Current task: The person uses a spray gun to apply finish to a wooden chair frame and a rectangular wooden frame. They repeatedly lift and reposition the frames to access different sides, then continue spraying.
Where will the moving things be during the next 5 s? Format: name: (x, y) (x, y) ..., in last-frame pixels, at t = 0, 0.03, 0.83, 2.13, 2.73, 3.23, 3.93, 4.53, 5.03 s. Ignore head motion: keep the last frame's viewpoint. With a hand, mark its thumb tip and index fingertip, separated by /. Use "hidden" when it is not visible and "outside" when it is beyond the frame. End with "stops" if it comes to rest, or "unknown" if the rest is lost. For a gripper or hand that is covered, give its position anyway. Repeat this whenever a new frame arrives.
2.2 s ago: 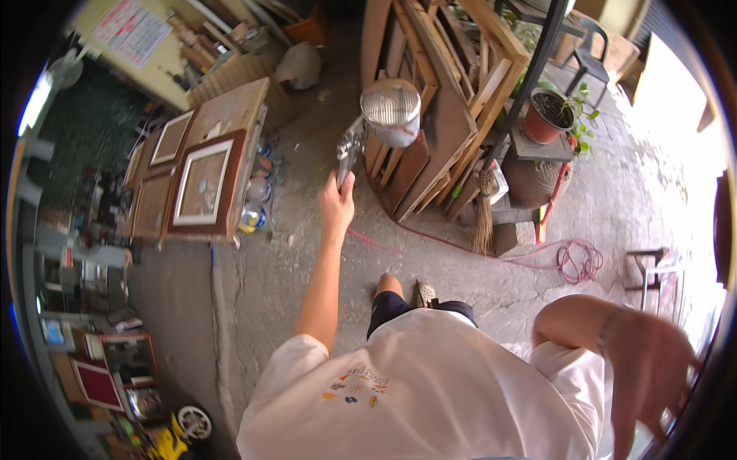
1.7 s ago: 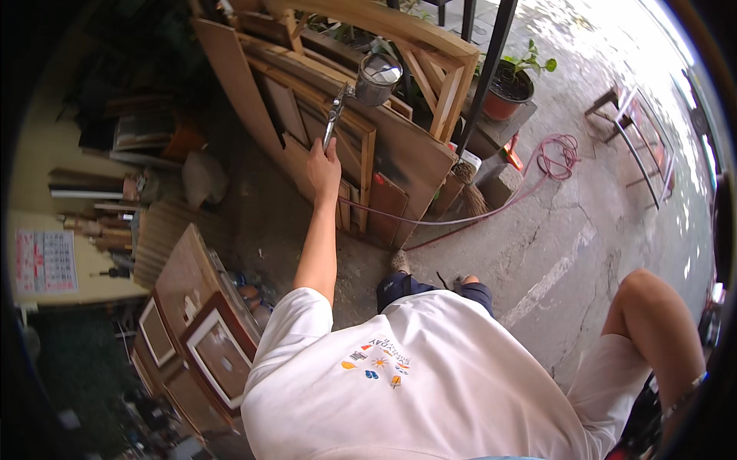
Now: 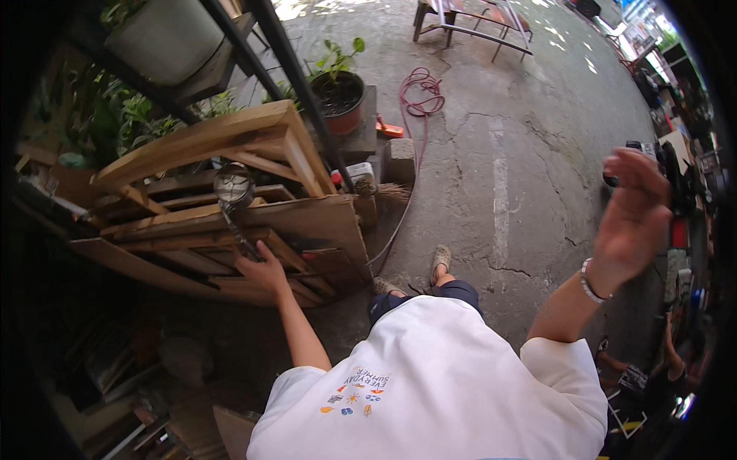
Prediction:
left hand: (257, 241)/(233, 244) (254, 249)/(231, 252) (400, 199)/(382, 199) (514, 107)/(510, 113) (525, 92)/(524, 97) (511, 63)/(510, 69) (485, 47)/(485, 56) (485, 41)/(484, 47) (486, 40)/(486, 45)
right hand: (585, 217)/(580, 189) (561, 190)/(554, 167) (575, 196)/(572, 196) (603, 104)/(602, 107) (584, 44)/(583, 47) (546, 12)/(545, 14) outside stops

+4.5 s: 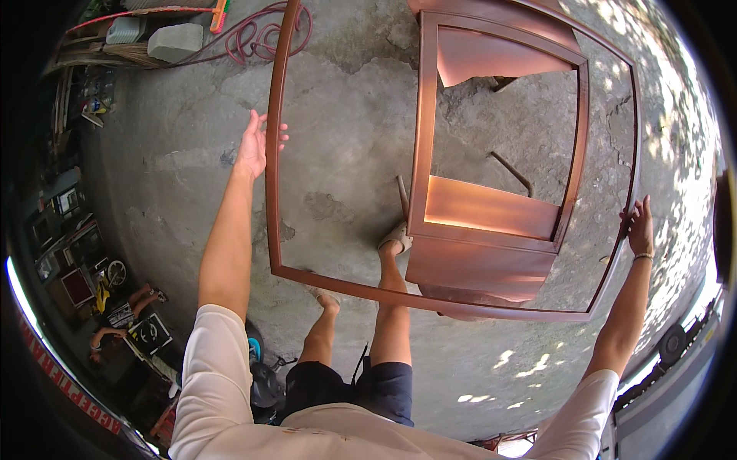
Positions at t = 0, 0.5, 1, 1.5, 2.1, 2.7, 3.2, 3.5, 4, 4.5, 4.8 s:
large brown rectangular wooden frame: (455, 155) (447, 161) (433, 169) (249, 240) (195, 372) (272, 447) outside outside outside outside outside
left hand: (251, 110)/(276, 115) (236, 109)/(267, 119) (193, 149)/(230, 148) (106, 310)/(123, 291) (187, 448)/(180, 438) outside outside outside outside outside outside
right hand: (648, 196)/(631, 200) (649, 198)/(628, 204) (664, 196)/(642, 205) (692, 104)/(656, 116) (55, 154)/(74, 135) (124, 382)/(129, 369) outside outside outside outside outside

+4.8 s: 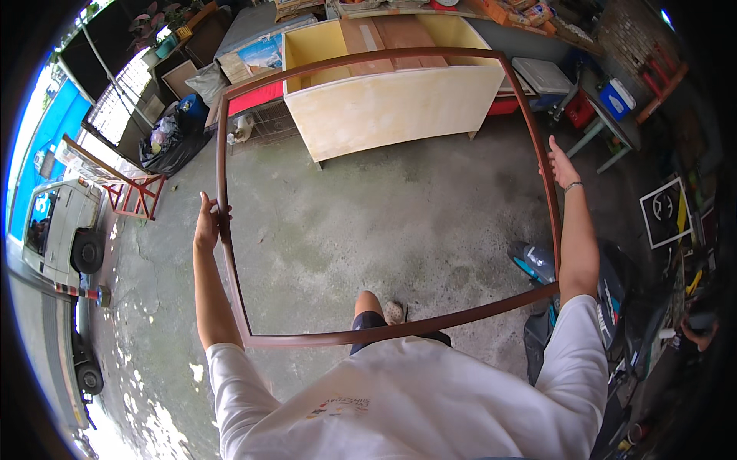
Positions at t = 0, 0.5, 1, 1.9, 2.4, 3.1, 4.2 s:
large brown rectangular wooden frame: (387, 195) (399, 109) (402, 89) stops
left hand: (204, 194)/(223, 201) (271, 94)/(280, 109) (297, 76)/(303, 90) (286, 89)/(285, 97) (346, 228)/(346, 237) (320, 227)/(321, 235) (272, 288)/(269, 289)
right hand: (552, 136)/(541, 160) (513, 72)/(511, 92) (487, 56)/(487, 70) (504, 66)/(504, 72) (448, 231)/(452, 241) (443, 222)/(442, 230) (345, 362)/(342, 366)

